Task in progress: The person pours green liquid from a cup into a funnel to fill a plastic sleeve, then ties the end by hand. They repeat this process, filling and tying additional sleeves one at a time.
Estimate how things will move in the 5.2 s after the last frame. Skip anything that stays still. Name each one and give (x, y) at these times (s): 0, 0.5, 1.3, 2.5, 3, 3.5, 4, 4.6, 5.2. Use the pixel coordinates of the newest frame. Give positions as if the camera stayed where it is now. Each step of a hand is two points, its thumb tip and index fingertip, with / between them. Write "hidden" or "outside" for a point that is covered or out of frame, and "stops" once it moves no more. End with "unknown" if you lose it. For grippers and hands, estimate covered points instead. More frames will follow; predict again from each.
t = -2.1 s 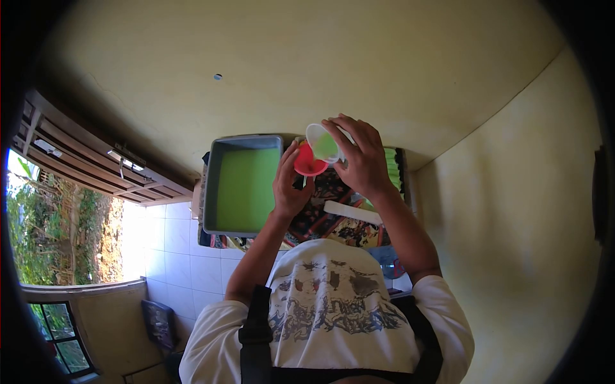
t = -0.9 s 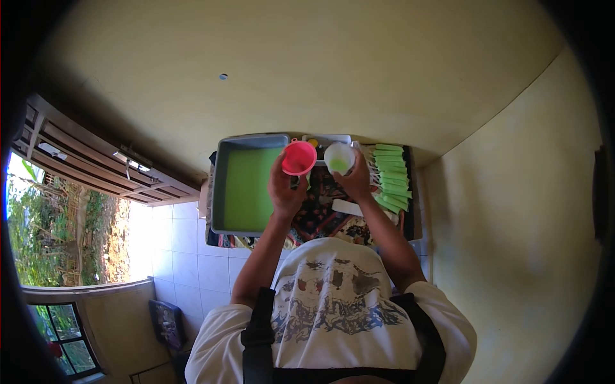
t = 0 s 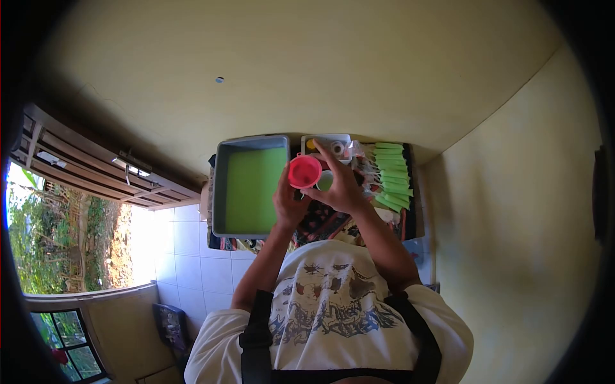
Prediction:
pink plastic funnel: (305, 172) (331, 179) stops
narrow plastic sleeve: (299, 196) (309, 194) (321, 187) (347, 201) (376, 188) (374, 195) (367, 206) (344, 220) (328, 214)
left hand: (308, 185)/(284, 162) (307, 189)/(294, 169) (320, 195)/(322, 180) (345, 196)/(351, 198) (372, 201)/(367, 205) (369, 190)/(365, 188) (363, 194)/(362, 188) (333, 204)/(327, 200) (326, 196)/(326, 188)
right hand: (304, 191)/(316, 141) (329, 189)/(336, 164) (319, 188)/(316, 179) (351, 206)/(348, 202) (380, 187)/(377, 181) (371, 183)/(372, 183) (359, 186)/(359, 183) (334, 205)/(335, 197) (330, 200)/(330, 194)

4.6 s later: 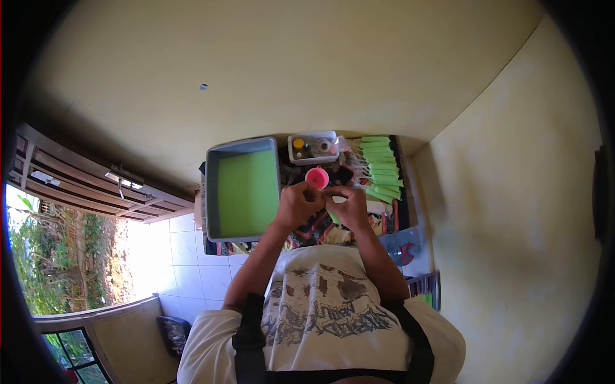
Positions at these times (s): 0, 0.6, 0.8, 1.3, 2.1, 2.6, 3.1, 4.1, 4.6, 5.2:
narrow plastic sleeve: (333, 214) (318, 209) (318, 203) (334, 197) (338, 184) (341, 189) (333, 193) (381, 183) hidden hidden
left hand: (322, 199)/(315, 195) (313, 191)/(313, 183) (319, 188)/(316, 178) (331, 187)/(330, 176) (336, 182)/(337, 187) (332, 194)/(329, 191) (332, 199)/(331, 194) (364, 183)/(365, 184) (351, 210)/(354, 201) (315, 215)/(319, 206)
right hand: (323, 199)/(323, 192) (318, 195)/(318, 189) (323, 194)/(323, 189) (336, 190)/(333, 188) (341, 189)/(341, 182) (344, 190)/(339, 189) (336, 191)/(334, 191) (390, 187)/(391, 179) (381, 202)/(379, 194) (330, 206)/(329, 203)

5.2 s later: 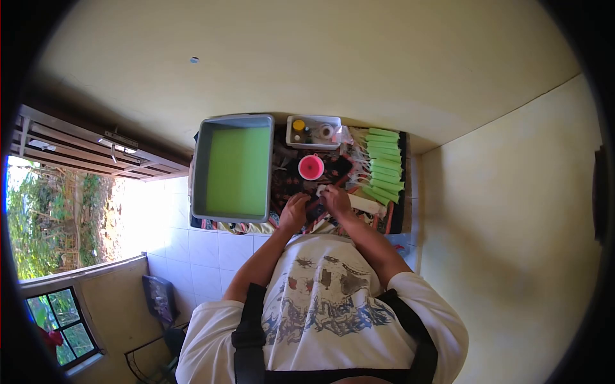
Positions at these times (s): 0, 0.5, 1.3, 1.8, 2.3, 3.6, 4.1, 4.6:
pink plastic funnel: (311, 167) (311, 167) (311, 167) (311, 166) (313, 170) (275, 165) (272, 166) (244, 189)
translucent plastic cup: hidden hidden hidden hidden hidden (274, 195) (297, 180) (310, 173)
narrow plastic sleeve: (320, 192) (314, 203) (287, 190) (279, 189) (283, 192) (272, 191) (269, 198) (266, 205)
left hand: (303, 206)/(309, 197) (296, 203)/(305, 202) (286, 187)/(283, 187) (277, 186)/(276, 186) (283, 189)/(280, 188) (276, 186)/(266, 168) (276, 184)/(263, 168) (258, 199)/(236, 187)
right hand: (322, 198)/(321, 195) (321, 196)/(323, 193) (307, 182)/(306, 169) (309, 182)/(309, 176) (312, 186)/(316, 180) (277, 189)/(271, 180) (272, 193)/(264, 180) (305, 187)/(319, 159)

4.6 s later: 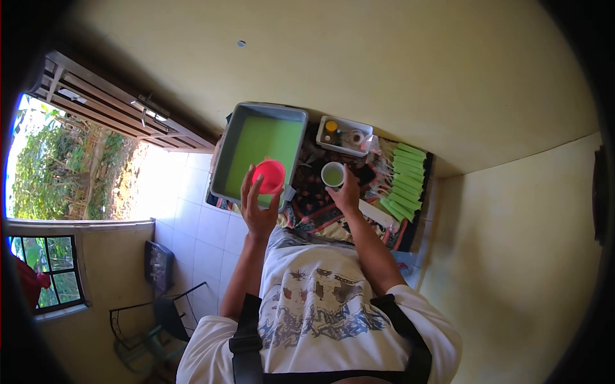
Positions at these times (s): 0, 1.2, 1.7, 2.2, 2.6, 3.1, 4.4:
pink plastic funnel: (268, 177) (199, 160) (211, 155) (281, 145) (308, 145) (308, 140) (301, 137)
translucent plastic cup: (333, 175) (258, 157) (254, 143) (295, 135) (322, 132) (320, 125) (363, 145)
narrow plastic sleeve: (286, 197) (204, 177) hidden hidden hidden (303, 173) (296, 169)
left hand: (280, 190)/(261, 174) (205, 173)/(188, 156) (217, 169)/(199, 149) (284, 163)/(270, 130) (308, 161)/(299, 124) (307, 155)/(296, 118) (299, 152)/(273, 111)
right hand: (326, 188)/(346, 163) (262, 167)/(259, 145) (250, 158)/(263, 129) (309, 156)/(299, 112) (338, 153)/(324, 107) (343, 145)/(321, 101) (347, 153)/(384, 134)

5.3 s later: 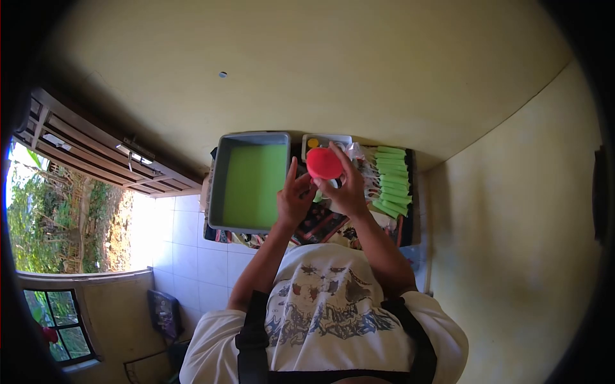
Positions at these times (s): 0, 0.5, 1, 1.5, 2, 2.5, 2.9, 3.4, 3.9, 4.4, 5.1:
pink plastic funnel: (325, 163) (326, 186) stops
narrow plastic sleeve: (317, 195) (311, 201) (318, 204) (328, 188) (338, 202) (364, 208) (383, 213) (360, 207) (321, 185) (317, 195) (346, 209)
left hand: (316, 187)/(292, 157) (312, 194)/(302, 177) (313, 193)/(306, 178) (326, 196)/(329, 187) (326, 202)/(331, 196) (359, 210)/(367, 215) (370, 214)/(379, 214) (355, 211)/(358, 222) (312, 203)/(311, 203) (311, 197)/(306, 202) (338, 201)/(337, 196)
right hand: (314, 182)/(334, 142) (325, 196)/(331, 168) (316, 193)/(314, 189) (324, 186)/(322, 188) (341, 202)/(334, 205) (370, 206)/(365, 207) (403, 239)/(398, 237) (390, 204)/(383, 208) (325, 185)/(324, 179) (315, 200)/(316, 191) (345, 194)/(339, 192)

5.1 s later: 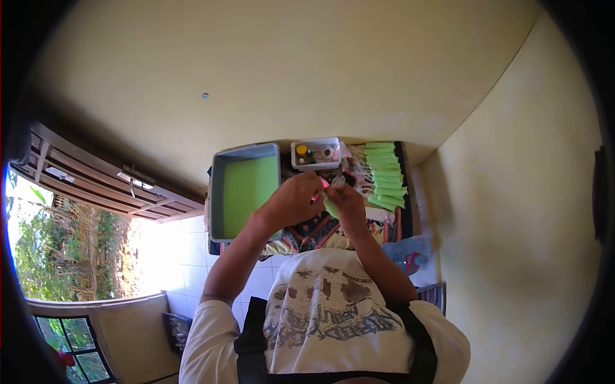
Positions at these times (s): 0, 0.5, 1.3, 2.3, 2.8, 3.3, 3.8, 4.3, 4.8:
narrow plastic sleeve: (331, 204) (351, 198) (329, 192) (297, 188) (296, 191) (299, 187) (300, 202) (314, 191) (338, 194)
left hand: (320, 196)/(319, 192) (344, 192)/(342, 187) (324, 190)/(321, 186) (296, 187)/(299, 191) (288, 191)/(291, 193) (295, 193)/(294, 186) (300, 204)/(297, 199) (312, 198)/(311, 190) (335, 203)/(335, 200)
right hand: (327, 189)/(323, 188) (345, 186)/(343, 187) (329, 194)/(330, 189) (301, 191)/(300, 184) (297, 185)/(299, 187) (303, 179)/(301, 184) (315, 174)/(313, 166) (313, 186)/(313, 185) (338, 185)/(338, 187)

